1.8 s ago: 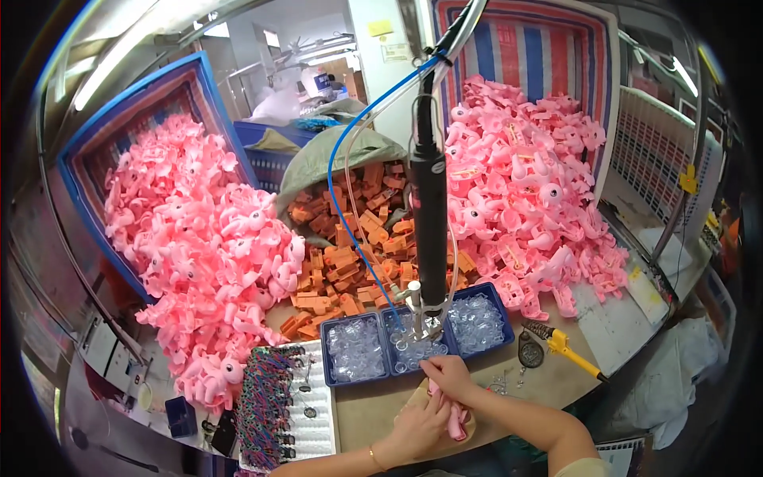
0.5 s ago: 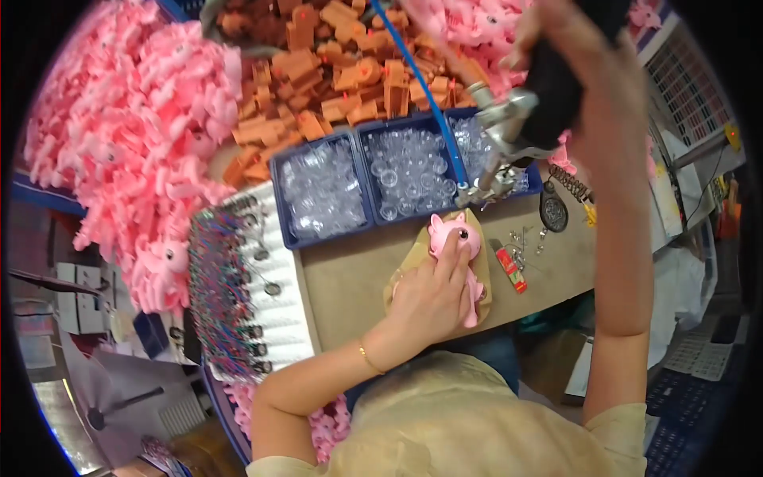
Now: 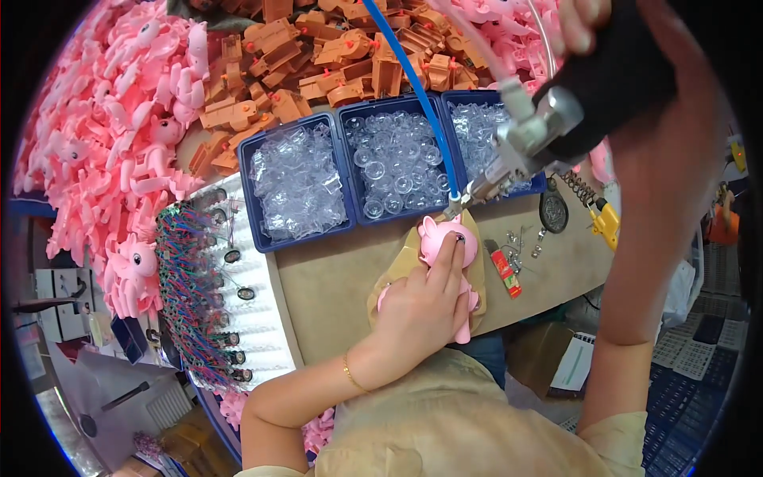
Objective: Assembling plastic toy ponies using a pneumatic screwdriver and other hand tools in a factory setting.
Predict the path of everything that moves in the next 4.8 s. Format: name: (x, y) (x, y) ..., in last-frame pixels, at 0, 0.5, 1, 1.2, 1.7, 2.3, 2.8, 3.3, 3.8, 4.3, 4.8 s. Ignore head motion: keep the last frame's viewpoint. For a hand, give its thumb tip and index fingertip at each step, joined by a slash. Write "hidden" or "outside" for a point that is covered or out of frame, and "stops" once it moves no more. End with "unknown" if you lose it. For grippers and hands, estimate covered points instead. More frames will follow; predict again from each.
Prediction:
pink plastic toy pony: (453, 274) (449, 274) (453, 273) (453, 271) (452, 268) (448, 272) (454, 267) (446, 263) (435, 285) (432, 284) (425, 289)
black pneumatic screwdriver: (602, 89) (593, 155) (604, 146) (601, 145) (636, 132) (606, 181) (690, 263) (630, 254) (650, 160) (625, 193) (630, 166)
left hand: (465, 294)/(453, 249) (463, 293)/(453, 249) (467, 293)/(455, 245) (460, 291)/(457, 246) (449, 289)/(452, 242) (439, 284)/(445, 244) (450, 281)/(457, 241) (435, 283)/(452, 242) (405, 322)/(396, 285) (411, 325)/(399, 293) (332, 174)/(333, 172)

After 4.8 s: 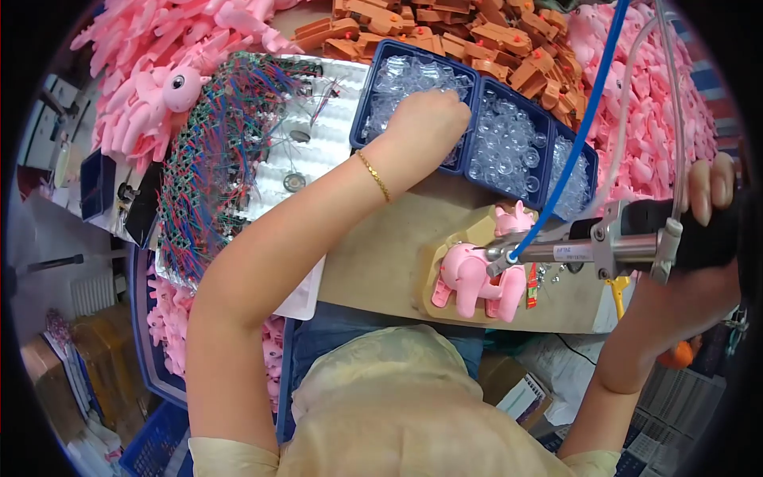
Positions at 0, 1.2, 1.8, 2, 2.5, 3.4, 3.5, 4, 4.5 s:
black pneumatic screwdriver: (680, 236) (676, 279) (677, 275) (668, 282) (638, 273) (679, 109) stops
left hand: (443, 123)/(444, 122) (464, 97)/(450, 86) (443, 121)/(434, 116) (433, 328)/(449, 314) (427, 339)/(465, 312) (431, 97)/(415, 90) (430, 97)/(420, 89) (437, 217)/(462, 200) (469, 319)/(489, 250)

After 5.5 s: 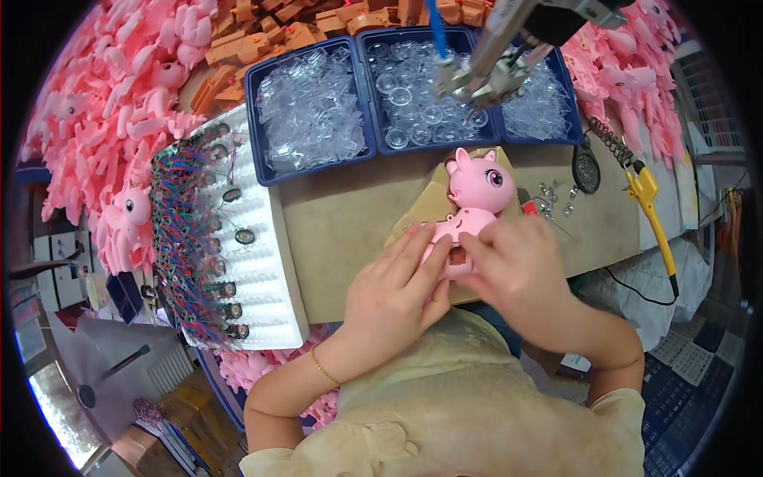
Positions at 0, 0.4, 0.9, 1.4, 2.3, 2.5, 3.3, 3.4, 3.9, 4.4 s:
pink plastic toy pony: (466, 227) (458, 229) (416, 248) (397, 254) (381, 237) (388, 240) (414, 291) (430, 301) (394, 254) (405, 291)
left hand: (437, 282)/(444, 239) (433, 284)/(442, 243) (414, 307)/(409, 230) (364, 287)/(408, 238) (388, 301)/(377, 245) (392, 306)/(387, 245) (417, 312)/(397, 262) (427, 319)/(404, 263) (385, 319)/(404, 248) (352, 295)/(435, 294)
right hand: (469, 281)/(474, 252) (484, 259)/(481, 239) (513, 107)/(514, 96) (513, 262)/(508, 261) (433, 299)/(433, 287) (429, 306)/(433, 283) (575, 240)/(526, 192) (577, 277)/(499, 235) (550, 257)/(487, 155) (415, 362)/(394, 193)

